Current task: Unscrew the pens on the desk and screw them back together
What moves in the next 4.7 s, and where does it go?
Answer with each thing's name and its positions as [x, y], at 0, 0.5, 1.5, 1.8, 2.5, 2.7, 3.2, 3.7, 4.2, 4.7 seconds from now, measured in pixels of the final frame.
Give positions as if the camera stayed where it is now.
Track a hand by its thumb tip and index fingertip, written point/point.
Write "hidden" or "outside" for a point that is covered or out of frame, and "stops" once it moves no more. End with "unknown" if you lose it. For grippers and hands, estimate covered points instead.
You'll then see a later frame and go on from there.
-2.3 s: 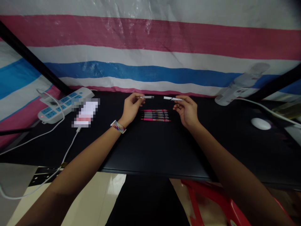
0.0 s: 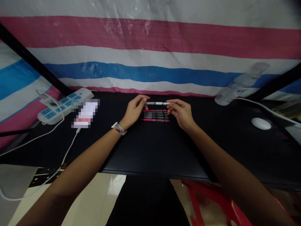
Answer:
right hand: [168, 103]/[167, 102] [168, 104]/[167, 102] [175, 98]/[167, 97] [176, 98]/[170, 96] [175, 99]/[171, 97] [175, 99]/[171, 97] [175, 99]/[171, 97] [177, 98]/[170, 95] [176, 96]/[171, 96] [174, 99]/[172, 96]

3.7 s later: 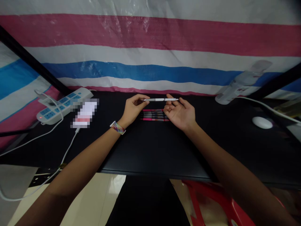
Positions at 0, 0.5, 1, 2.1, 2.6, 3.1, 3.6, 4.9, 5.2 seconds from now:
right hand: [177, 97]/[170, 95] [176, 96]/[171, 95] [174, 99]/[171, 95] [173, 99]/[171, 96] [175, 98]/[171, 95] [174, 99]/[170, 96] [173, 99]/[171, 96] [176, 95]/[170, 95] [167, 102]/[165, 101]

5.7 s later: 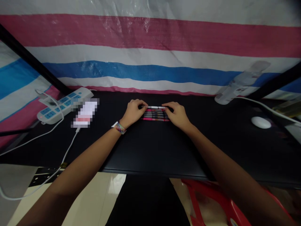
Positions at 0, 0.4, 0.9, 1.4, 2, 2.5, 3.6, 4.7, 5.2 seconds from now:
pink pen: [155, 119] [155, 119] [155, 119] [155, 119] [155, 120] [153, 126] [157, 103] stops
left hand: [146, 106]/[148, 107] [145, 105]/[148, 106] [149, 100]/[152, 102] [148, 101]/[151, 103] [146, 101]/[150, 103] [147, 100]/[149, 103] [151, 103]/[151, 101] [150, 99]/[148, 105] [150, 101]/[148, 103]
right hand: [166, 108]/[160, 106] [166, 108]/[160, 105] [164, 106]/[159, 99] [164, 107]/[158, 100] [156, 114]/[155, 118] [153, 126]/[154, 129] [167, 100]/[167, 102] [166, 103]/[168, 100] [168, 102]/[169, 99]

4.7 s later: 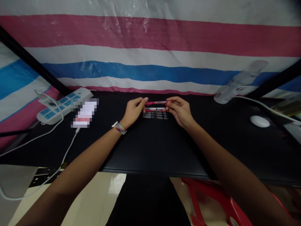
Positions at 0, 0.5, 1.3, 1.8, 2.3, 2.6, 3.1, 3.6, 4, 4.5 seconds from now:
left hand: [149, 99]/[148, 105] [150, 100]/[148, 103] [144, 99]/[145, 96] [143, 99]/[144, 95] [143, 98]/[144, 96] [143, 98]/[144, 96] [147, 98]/[146, 106] [150, 102]/[149, 96] [150, 102]/[148, 93] [150, 102]/[149, 93]
right hand: [166, 103]/[167, 100] [167, 102]/[169, 99] [172, 100]/[174, 98] [174, 100]/[175, 97] [174, 100]/[175, 97] [174, 100]/[175, 97] [168, 103]/[168, 100] stops

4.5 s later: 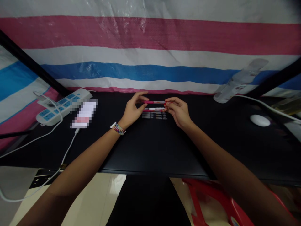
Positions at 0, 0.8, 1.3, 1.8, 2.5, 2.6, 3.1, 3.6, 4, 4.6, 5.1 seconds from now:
left hand: [148, 102]/[148, 93] [149, 103]/[149, 102] [149, 101]/[147, 98] [149, 101]/[148, 98] [150, 101]/[148, 99] [149, 101]/[148, 98] [149, 101]/[148, 99] [150, 101]/[148, 99] [150, 102]/[148, 99] [148, 101]/[147, 99] [144, 105]/[147, 105]
right hand: [165, 103]/[166, 101] [165, 103]/[166, 101] [172, 97]/[162, 96] [170, 99]/[166, 97] [172, 99]/[168, 95] [174, 97]/[167, 94] [173, 97]/[166, 95] [173, 97]/[167, 94] [173, 97]/[166, 94] [169, 97]/[165, 97] [163, 106]/[158, 105]

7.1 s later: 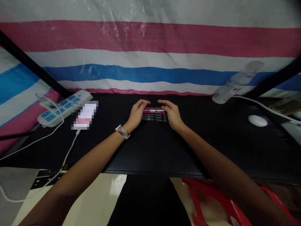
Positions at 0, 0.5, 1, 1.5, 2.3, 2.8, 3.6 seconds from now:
white pen: [154, 111] [155, 114] [153, 121] stops
pink pen: [154, 109] [155, 112] [153, 118] stops
pink pen: [154, 113] [155, 116] [153, 123] stops
black and grey pen: [154, 116] [155, 119] [154, 126] stops
black and grey pen: [154, 117] [155, 121] [154, 129] stops
black and grey pen: [154, 119] [155, 123] [154, 131] stops
left hand: [146, 101]/[150, 104] [147, 104]/[151, 108] [146, 112]/[150, 116] [141, 111]/[145, 113] [136, 105]/[136, 99] stops
right hand: [161, 107]/[156, 102] [162, 111]/[157, 106] [162, 118]/[156, 113] [167, 114]/[161, 109] [172, 107]/[169, 100] stops

